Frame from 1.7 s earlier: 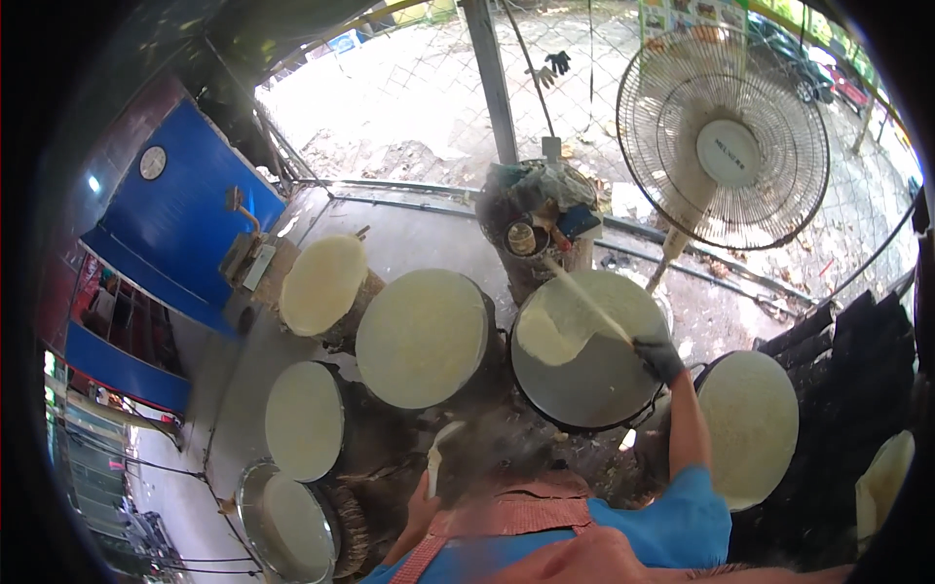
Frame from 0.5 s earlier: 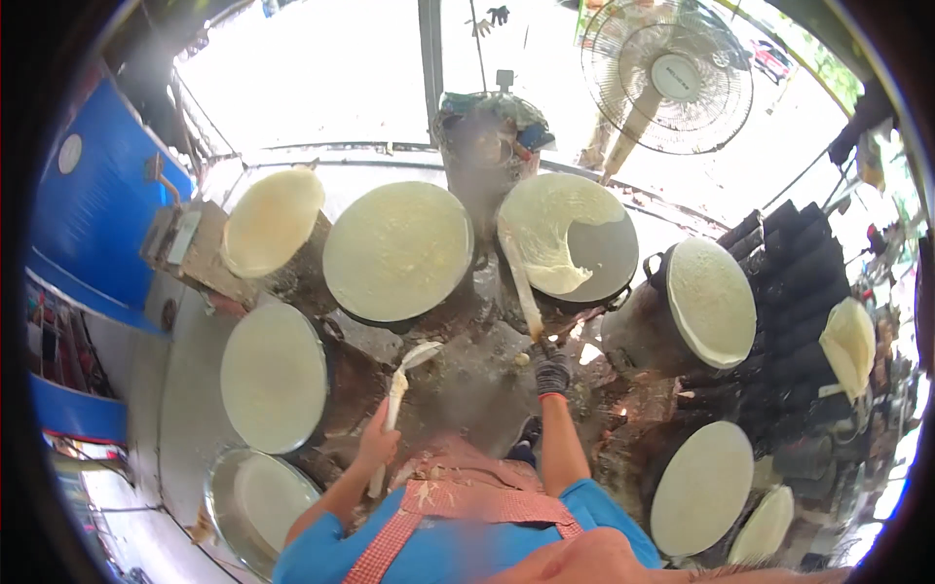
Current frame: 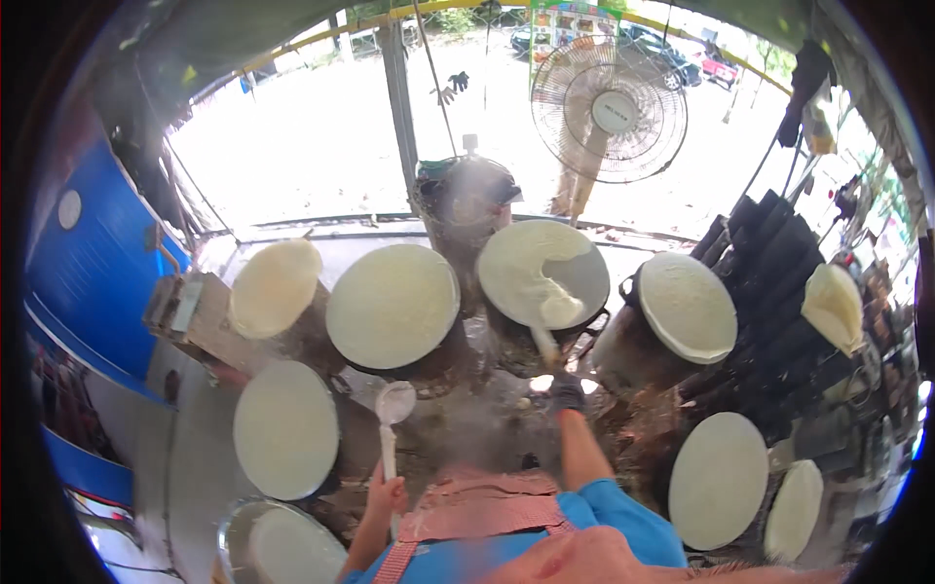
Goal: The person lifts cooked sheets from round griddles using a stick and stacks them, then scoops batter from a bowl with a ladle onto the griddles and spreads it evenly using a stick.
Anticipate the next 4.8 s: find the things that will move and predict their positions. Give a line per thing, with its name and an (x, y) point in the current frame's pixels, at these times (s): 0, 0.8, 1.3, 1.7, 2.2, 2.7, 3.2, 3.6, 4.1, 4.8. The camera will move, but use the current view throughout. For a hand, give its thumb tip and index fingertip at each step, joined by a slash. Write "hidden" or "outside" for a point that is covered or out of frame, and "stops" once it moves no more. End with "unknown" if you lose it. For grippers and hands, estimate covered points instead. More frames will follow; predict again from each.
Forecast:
long flat spreading stick: (539, 330) (585, 332) (595, 253) (582, 295) (606, 269) (581, 299) (558, 306) (569, 388) (676, 566) (798, 556)
metal ladle with pale handle: (389, 435) (445, 415) (461, 415) (441, 406) (424, 407) (479, 302) (497, 312) (517, 389) (587, 518) (583, 492)
left hand: (402, 483)/(387, 456) (447, 455)/(443, 431) (470, 452)/(463, 430) (448, 441)/(440, 421) (423, 432)/(424, 427) (486, 322)/(480, 317) (508, 334)/(503, 329) (502, 413)/(497, 420) (564, 519)/(559, 521) (567, 498)/(557, 498)
right hand: (551, 379)/(556, 378) (598, 356)/(600, 351) (609, 295)/(610, 295) (596, 316)/(595, 311) (614, 316)/(615, 315) (613, 342)/(616, 340) (589, 378)/(594, 377) (578, 463)/(589, 463) outside outside

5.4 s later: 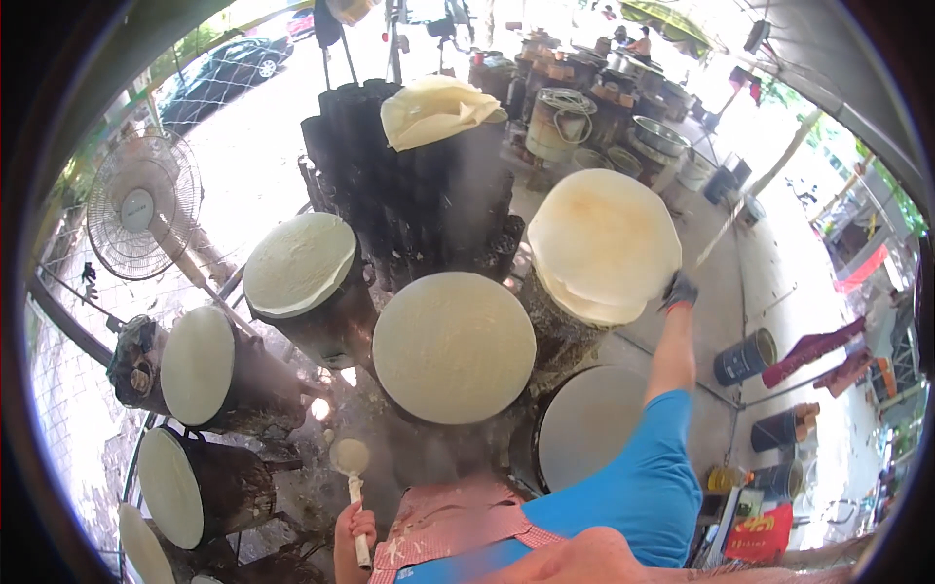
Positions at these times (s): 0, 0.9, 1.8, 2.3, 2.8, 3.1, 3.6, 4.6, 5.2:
long flat spreading stick: (507, 328) (346, 348) outside outside hidden outside outside (660, 445) (631, 452)
metal ladle with pale handle: (355, 486) outside outside outside hidden hidden outside (616, 401) (493, 493)
round thin cooked sheet: (603, 245) hidden hidden hidden hidden hidden (600, 274) stops
left hand: (356, 504)/(357, 510) outside outside outside unknown
right hand: (679, 270)/(672, 280) (388, 404)/(394, 405) outside outside outside outside outside (642, 494)/(642, 487) (633, 484)/(627, 486)

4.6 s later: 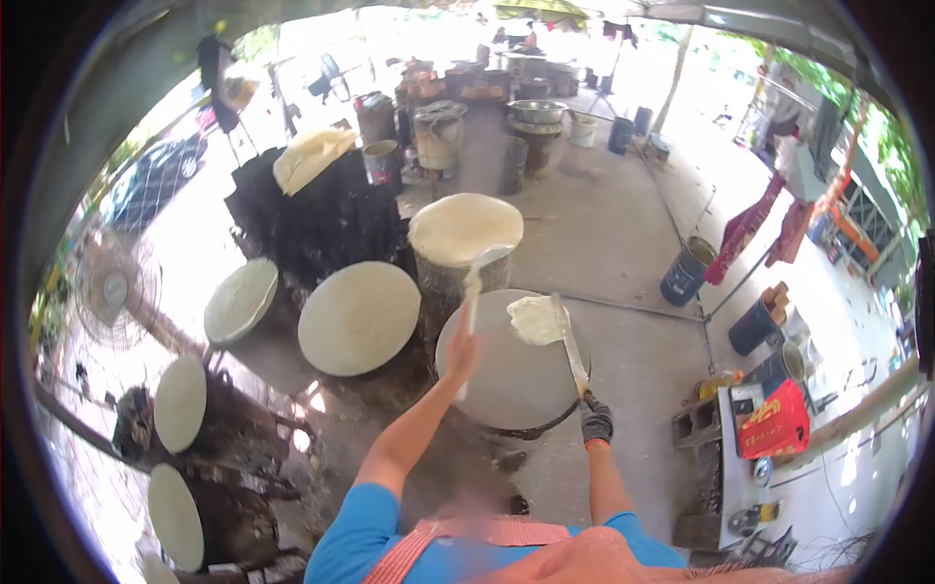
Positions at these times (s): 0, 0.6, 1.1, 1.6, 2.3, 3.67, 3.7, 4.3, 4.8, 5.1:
long flat spreading stick: (570, 346) (538, 359) (533, 345) (511, 358) (498, 356) (503, 429) (488, 413) (552, 406) (564, 383) (574, 347)
metal ladle with pale handle: (472, 299) (412, 426) (414, 438) (401, 473) (394, 497) (358, 518) (360, 516) (359, 541) (402, 512) (411, 510)
left hand: (473, 337)/(465, 303) (405, 463)/(402, 433) (414, 478)/(404, 450) (421, 509)/(401, 486) (421, 527)/(396, 509) (375, 553)/(356, 527) (375, 552)/(358, 524) (374, 581)/(362, 551) (412, 545)/(403, 522) (422, 543)/(412, 522)
right hand: (573, 399)/(574, 394) (554, 389)/(552, 394) (558, 385)/(558, 391) (563, 383)/(558, 382) (561, 364)/(559, 366) (532, 472)/(534, 461) (522, 475)/(525, 462) (565, 453)/(567, 454) (565, 425)/(567, 420) (589, 395)/(589, 389)

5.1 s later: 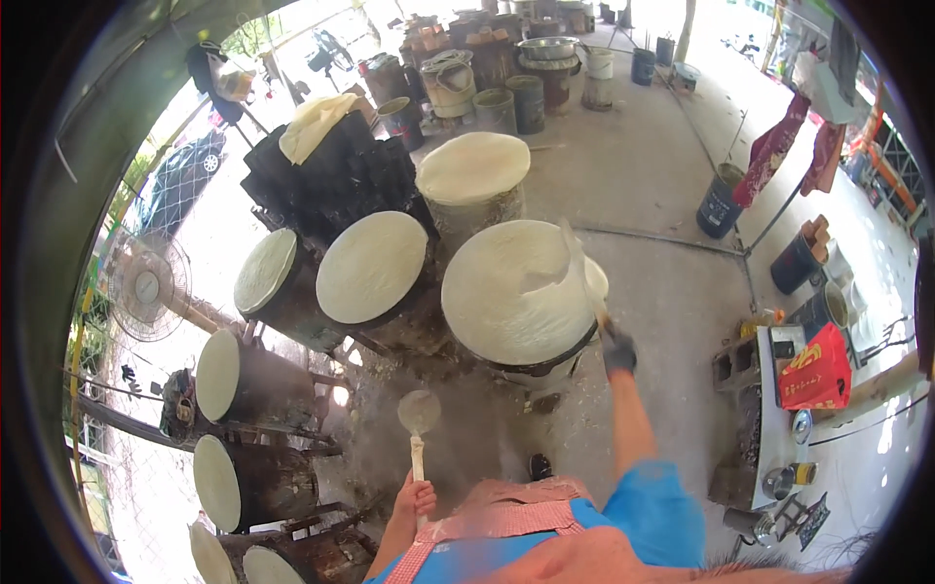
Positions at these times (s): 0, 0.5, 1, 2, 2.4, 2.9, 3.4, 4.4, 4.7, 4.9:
long flat spreading stick: (586, 277) (603, 287) (590, 299) (499, 327) (361, 358) (288, 517) outside (189, 537) (162, 519) (176, 505)
metal ladle with pale handle: (418, 450) (396, 444) (387, 446) (416, 380) (333, 476) outside outside outside outside outside
round thin sheet with browned centre: (272, 566) (272, 566) (272, 566) (272, 566) (272, 566) (272, 566) (272, 566) outside (208, 566) (214, 562)
left hand: (426, 483)/(419, 462) (408, 476)/(404, 462) (389, 465)/(385, 478) (427, 394)/(433, 390) (356, 476)/(362, 476) outside outside (361, 577)/(363, 573) (350, 580)/(349, 576) (359, 582)/(349, 579)
right hand: (604, 328)/(606, 323) (592, 339)/(595, 346) (605, 326)/(608, 329) (532, 399)/(541, 382) (428, 385)/(427, 382) (307, 491)/(305, 480) (311, 564)/(305, 562) outside (185, 524)/(184, 523) (202, 520)/(208, 520)

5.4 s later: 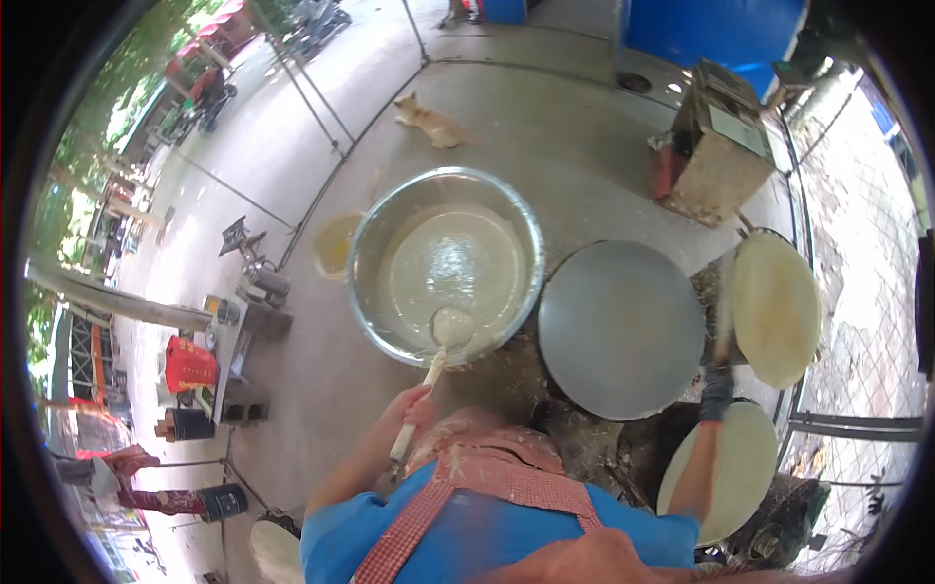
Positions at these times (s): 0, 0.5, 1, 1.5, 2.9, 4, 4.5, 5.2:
long flat spreading stick: (723, 314) (465, 340) stops
metal ladle with pale handle: (434, 371) (406, 358) hidden hidden (408, 353) stops
small metal scraper: hidden hidden hidden hidden (552, 421) (580, 505) (583, 496) (598, 478)
small brown rag: hidden hidden hidden hidden (536, 457) (503, 406) (534, 394) (566, 367)
left hand: (425, 386)/(430, 384) (407, 374)/(408, 357) (533, 408)/(535, 379) (615, 458)/(629, 437) (522, 455)/(522, 448) (497, 413)/(502, 409) (533, 384)/(529, 387) (556, 365)/(559, 353)
right hand: (706, 362)/(711, 359) (524, 417)/(529, 412) (743, 546)/(745, 545) (771, 536)/(766, 543) (534, 458)/(541, 451) (573, 519)/(584, 510) (574, 524)/(579, 518) (584, 509)/(601, 494)

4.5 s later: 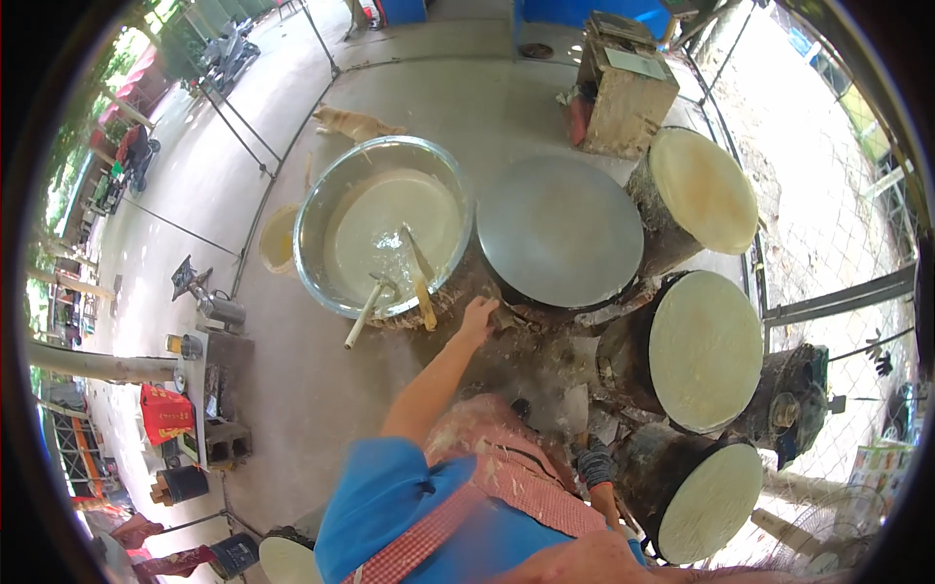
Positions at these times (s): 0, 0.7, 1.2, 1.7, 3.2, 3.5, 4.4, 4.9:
round grey metal griddle: (560, 231) (563, 220) (573, 186) (572, 182) (567, 185) (569, 186) (560, 237) (560, 237)
small metal scraper: (577, 413) (585, 382) (548, 299) (537, 285) (522, 263) (524, 254) (645, 435) (803, 437)
small brown rag: (498, 311) (519, 264) (531, 188) (532, 189) (518, 190) (518, 190) (477, 316) (717, 413)
left hand: (495, 301)/(492, 305) (509, 263)/(510, 253) (530, 188)/(528, 190) (527, 188)/(522, 189) (515, 189)/(513, 191) (520, 191)/(516, 194) (473, 322)/(474, 321) (719, 404)/(723, 400)
right hand: (577, 445)/(581, 440) (581, 419)/(594, 400) (534, 317)/(541, 316) (517, 307)/(517, 308) (505, 273)/(503, 278) (508, 268)/(506, 267) (609, 466)/(631, 460) (782, 450)/(796, 453)

